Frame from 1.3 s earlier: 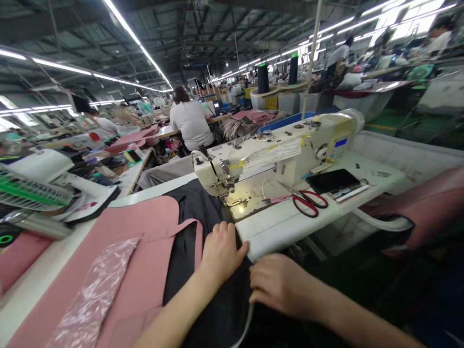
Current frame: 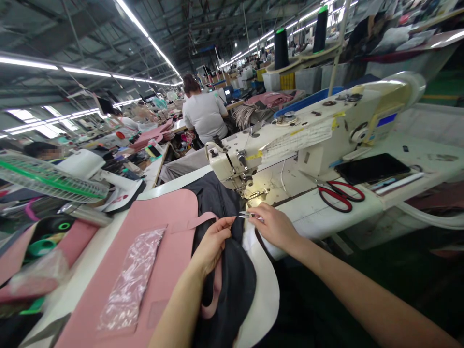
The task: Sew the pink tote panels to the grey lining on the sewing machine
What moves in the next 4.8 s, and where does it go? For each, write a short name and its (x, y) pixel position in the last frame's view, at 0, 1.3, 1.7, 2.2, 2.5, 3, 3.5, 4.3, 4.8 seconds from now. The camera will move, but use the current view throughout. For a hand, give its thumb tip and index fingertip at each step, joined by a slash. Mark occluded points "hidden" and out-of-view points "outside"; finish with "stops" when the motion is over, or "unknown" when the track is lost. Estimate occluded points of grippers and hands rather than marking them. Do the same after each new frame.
pink tote panel with handle: (138, 271) (138, 273) (140, 273) (140, 272) (140, 272) (143, 274) (141, 288) (134, 298) (139, 298)
dark grey lining: (232, 266) (226, 230) (227, 232) (227, 230) (227, 230) (226, 234) (230, 252) (232, 250) (235, 251)
pink thread snips: (251, 216) (262, 213) (264, 214) (262, 214) (256, 213) (288, 198) stops
left hand: (235, 237)/(241, 220) (255, 241)/(258, 236) (254, 240)/(258, 238) (254, 241)/(258, 237) (255, 241)/(259, 239) (264, 251)/(266, 242) (258, 307)/(268, 272) (266, 293)/(271, 271) (274, 294)/(285, 290)
right hand: (251, 219)/(247, 212) (265, 214)/(258, 210) (265, 216)/(258, 212) (263, 215)/(257, 212) (260, 212)/(254, 213) (277, 237)/(272, 236) (275, 289)/(273, 283) (272, 304)/(265, 294) (274, 300)/(260, 294)

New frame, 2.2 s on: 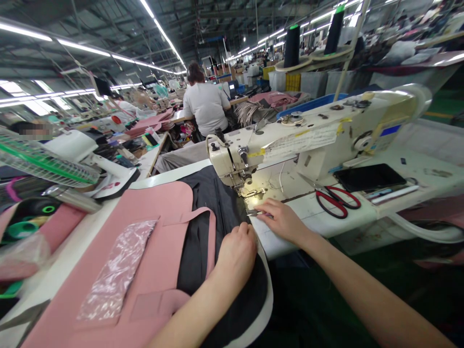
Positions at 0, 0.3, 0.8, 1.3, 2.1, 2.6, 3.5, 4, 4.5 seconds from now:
pink tote panel with handle: (127, 264) (126, 264) (130, 267) (127, 281) (119, 291) (123, 293) (114, 293) (126, 283) (138, 295)
dark grey lining: (221, 227) (221, 226) (220, 231) (222, 250) (225, 248) (229, 249) (223, 243) (225, 249) (234, 255)
pink thread snips: (258, 214) (252, 212) (285, 200) stops
left hand: (248, 240)/(252, 237) (249, 241)/(253, 239) (257, 252)/(260, 242) (247, 307)/(260, 272) (256, 293)/(263, 272) (265, 295)/(277, 292) (251, 291)/(259, 291) (259, 301)/(269, 300) (265, 316)/(275, 301)
right hand: (259, 215)/(253, 211) (256, 212)/(250, 212) (272, 238)/(267, 236) (265, 290)/(264, 284) (262, 306)/(255, 294) (265, 301)/(251, 294) (249, 231)/(247, 236) (273, 285)/(255, 277) (264, 319)/(264, 303)

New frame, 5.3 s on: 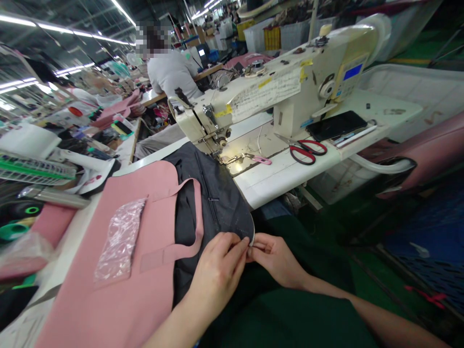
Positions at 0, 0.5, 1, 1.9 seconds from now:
pink tote panel with handle: (125, 249) (123, 250) (102, 245) (109, 236)
dark grey lining: (216, 211) (213, 210) (205, 207) (204, 223)
left hand: (244, 251)/(251, 240) (247, 255)/(252, 241) (239, 251)/(242, 256) (237, 209)/(236, 190)
right hand: (243, 252)/(240, 250) (251, 259)/(244, 255) (253, 240)/(243, 240) (252, 240)/(244, 240)

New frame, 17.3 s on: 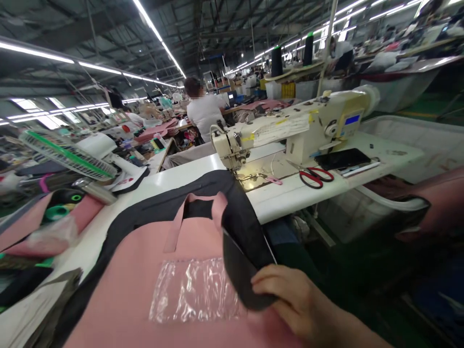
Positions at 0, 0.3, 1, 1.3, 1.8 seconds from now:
pink tote panel with handle: (192, 285) (158, 306) outside outside outside
dark grey lining: (207, 190) (210, 228) (205, 238) (198, 252) (192, 256)
right hand: (271, 295)/(254, 292) outside (270, 296)/(261, 282) (270, 306)/(260, 294) (272, 297)/(261, 291)

